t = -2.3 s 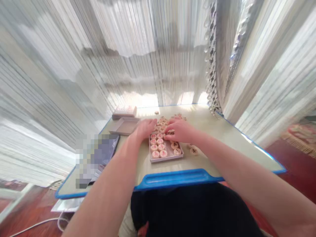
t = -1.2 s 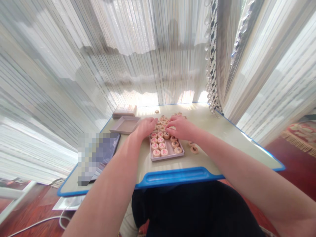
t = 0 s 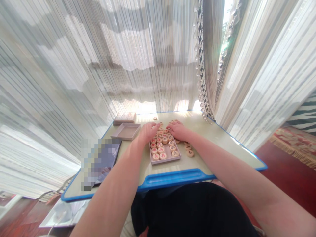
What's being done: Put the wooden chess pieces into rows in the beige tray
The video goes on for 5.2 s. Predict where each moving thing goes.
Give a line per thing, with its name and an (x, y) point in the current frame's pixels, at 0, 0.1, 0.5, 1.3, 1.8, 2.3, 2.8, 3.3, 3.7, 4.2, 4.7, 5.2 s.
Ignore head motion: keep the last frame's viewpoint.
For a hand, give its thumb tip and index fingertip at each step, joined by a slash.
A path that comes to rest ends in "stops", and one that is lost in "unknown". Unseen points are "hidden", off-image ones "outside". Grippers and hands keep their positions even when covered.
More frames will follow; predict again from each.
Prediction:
round wooden chess piece: hidden hidden (171, 129) (170, 144) (170, 145) (169, 144) (168, 144) (168, 144) (166, 145) (166, 145) hidden hidden
round wooden chess piece: hidden hidden hidden hidden hidden hidden hidden hidden hidden (174, 130) (166, 140) (166, 142)
right hand: (169, 129)/(166, 128) (169, 130)/(166, 129) (167, 131)/(164, 128) (169, 149)/(169, 150) (169, 149)/(168, 149) (169, 148)/(168, 149) (169, 147)/(168, 148) (169, 147)/(166, 148) (168, 140)/(166, 141) (177, 132)/(171, 132) (162, 143)/(159, 144) (164, 144)/(160, 146)

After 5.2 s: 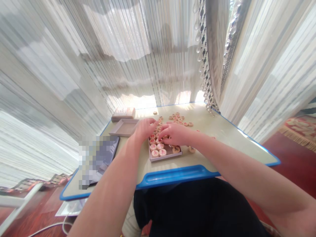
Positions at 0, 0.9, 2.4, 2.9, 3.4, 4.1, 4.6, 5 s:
round wooden chess piece: (166, 137) (165, 141) (160, 142) (160, 143) stops
left hand: (158, 121)/(157, 125) (158, 122)/(157, 125) (157, 123)/(156, 125) (158, 122)/(157, 126) (157, 122)/(157, 125) (156, 122)/(159, 124) (153, 122)/(158, 123) (154, 127)/(160, 124)
right hand: (163, 140)/(159, 141) (158, 143)/(156, 145) (154, 145)/(152, 148) (155, 146)/(152, 149) (158, 138)/(155, 141) (177, 123)/(176, 123) (184, 123)/(184, 124) (182, 128)/(181, 126)

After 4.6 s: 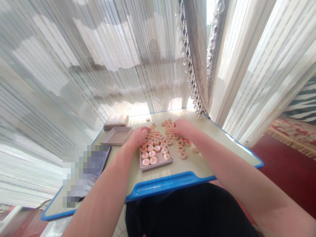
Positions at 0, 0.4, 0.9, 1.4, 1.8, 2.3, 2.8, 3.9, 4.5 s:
round wooden chess piece: hidden hidden hidden hidden hidden hidden (168, 133) (159, 145) (158, 147)
left hand: (145, 131)/(151, 131) (147, 136)/(152, 132) (146, 140)/(153, 133) (148, 138)/(153, 133) (144, 138)/(149, 129) (143, 130)/(147, 128) (144, 131)/(148, 130) (148, 133)/(152, 132) (148, 133)/(152, 133)
right hand: (176, 130)/(176, 131) (174, 135)/(173, 134) (183, 151)/(181, 144) (173, 142)/(173, 139) (163, 135)/(157, 133) (163, 134)/(163, 135) (166, 135)/(168, 133) (157, 150)/(154, 149) (168, 131)/(168, 132)

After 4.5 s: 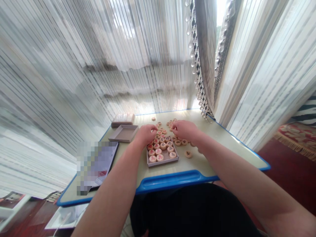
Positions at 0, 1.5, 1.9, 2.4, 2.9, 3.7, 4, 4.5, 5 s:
round wooden chess piece: hidden (175, 135) (173, 135) (173, 134) (174, 133) (167, 145) (168, 146) (167, 147) (165, 146)
left hand: (154, 131)/(158, 131) (149, 134)/(155, 129) (149, 133)/(154, 129) (150, 133)/(156, 129) (150, 133)/(157, 129) (153, 133)/(157, 130) stops
right hand: (173, 129)/(173, 131) (173, 139)/(174, 138) (174, 140)/(170, 137) (174, 138)/(171, 135) (173, 137)/(172, 134) (166, 152)/(164, 148) (168, 153)/(166, 151) (165, 153)/(168, 152) (166, 152)/(166, 150)

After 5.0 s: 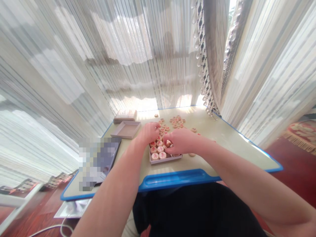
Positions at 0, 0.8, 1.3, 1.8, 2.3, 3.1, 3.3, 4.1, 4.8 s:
round wooden chess piece: (168, 144) (170, 147) (170, 147) (168, 151) (170, 148) (170, 147) (170, 147) (168, 149) (168, 149)
right hand: (169, 149)/(169, 147) (170, 153)/(169, 150) (170, 152)/(172, 150) (170, 148)/(171, 148) (170, 152)/(172, 152) (171, 151)/(170, 150) (171, 151)/(170, 151) (172, 125)/(170, 124) (167, 128)/(164, 126)

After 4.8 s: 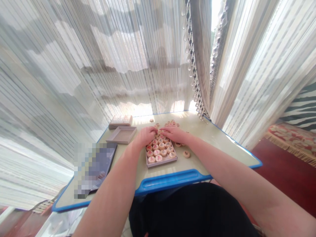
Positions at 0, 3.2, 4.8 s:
round wooden chess piece: hidden (163, 134) (166, 147)
left hand: (153, 132)/(158, 132) (160, 128)/(156, 139) (160, 129)/(155, 140)
right hand: (162, 133)/(160, 130) (165, 138)/(161, 134) (166, 154)/(163, 153)

